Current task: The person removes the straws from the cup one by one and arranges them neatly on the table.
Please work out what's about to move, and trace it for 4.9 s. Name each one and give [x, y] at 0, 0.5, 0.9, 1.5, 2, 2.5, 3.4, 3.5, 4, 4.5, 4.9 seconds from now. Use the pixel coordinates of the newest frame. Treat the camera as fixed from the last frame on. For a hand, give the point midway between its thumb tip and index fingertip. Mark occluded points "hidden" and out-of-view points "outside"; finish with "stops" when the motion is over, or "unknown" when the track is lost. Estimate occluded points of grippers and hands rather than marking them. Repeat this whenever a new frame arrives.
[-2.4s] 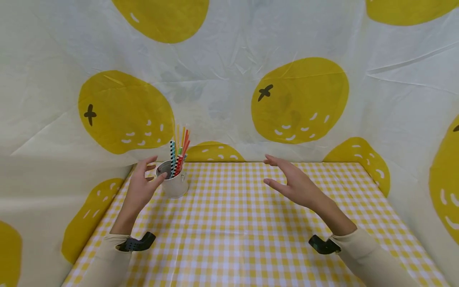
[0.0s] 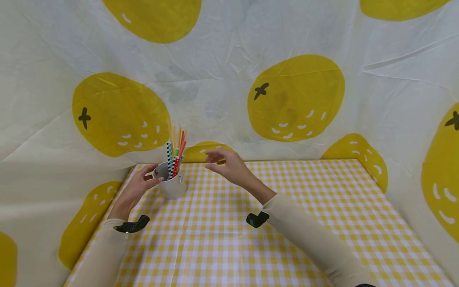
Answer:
blue polka-dot straw: hidden hidden hidden hidden [179, 170] [183, 163] [195, 152] [195, 151] [207, 155] [218, 163] [216, 171]
right hand: [209, 160] [201, 158] [192, 159] [184, 162] [183, 165] [189, 156] [207, 134] [208, 132] [215, 133] [224, 140] [221, 149]

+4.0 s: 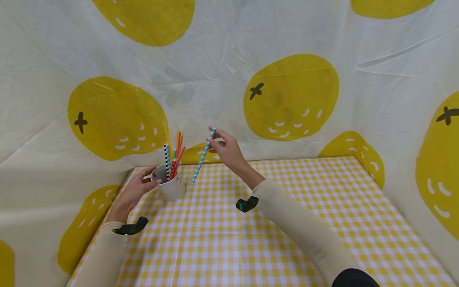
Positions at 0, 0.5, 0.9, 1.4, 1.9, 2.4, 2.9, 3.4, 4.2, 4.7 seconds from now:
blue polka-dot straw: [204, 155] [215, 163] [213, 172] [208, 183] [199, 191] [193, 195] [188, 203] stops
right hand: [212, 134] [220, 140] [218, 150] [209, 160] [201, 168] [196, 175] [192, 184] [192, 189] [194, 186] [195, 179]

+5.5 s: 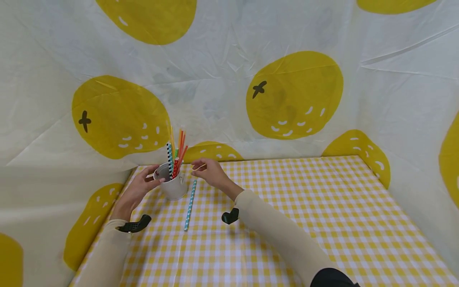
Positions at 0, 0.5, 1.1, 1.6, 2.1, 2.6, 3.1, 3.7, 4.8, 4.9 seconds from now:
blue polka-dot straw: hidden hidden hidden [179, 172] [179, 172] [181, 168] [184, 162] [190, 155] [212, 156] [214, 157]
right hand: [195, 170] [190, 167] [185, 165] [183, 166] [182, 171] [186, 165] [192, 154] [199, 144] [217, 135] [220, 136]

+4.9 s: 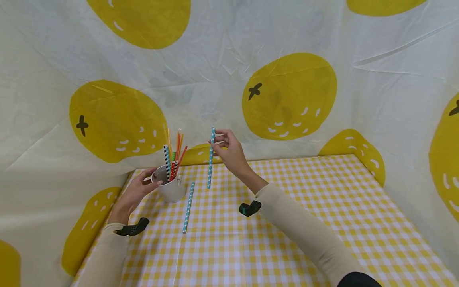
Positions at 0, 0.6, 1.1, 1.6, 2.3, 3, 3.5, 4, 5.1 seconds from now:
blue polka-dot straw: [212, 159] [212, 168] [209, 176] [206, 184] [201, 195] [197, 204] [196, 206] stops
right hand: [217, 138] [216, 149] [213, 157] [209, 166] [203, 177] [200, 186] [199, 190] [199, 194] [201, 193]

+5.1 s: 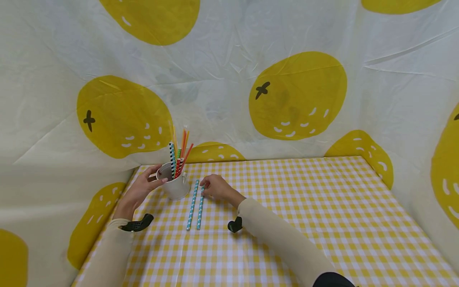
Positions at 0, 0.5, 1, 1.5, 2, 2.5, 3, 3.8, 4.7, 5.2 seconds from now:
red polka-dot straw: [178, 169] [178, 169] [178, 169] [178, 169] [178, 169] [179, 169] [180, 169] [182, 164] [193, 154] [208, 162]
right hand: [205, 191] [205, 192] [204, 186] [192, 173] [186, 164] [185, 161] [186, 163] [190, 155] [204, 140] [212, 143]

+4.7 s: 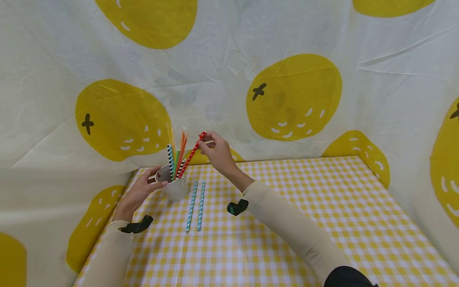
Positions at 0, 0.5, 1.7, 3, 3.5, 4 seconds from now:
red polka-dot straw: [191, 155] [206, 164] [213, 191] [212, 204] stops
right hand: [202, 141] [210, 144] [216, 169] [213, 191] stops

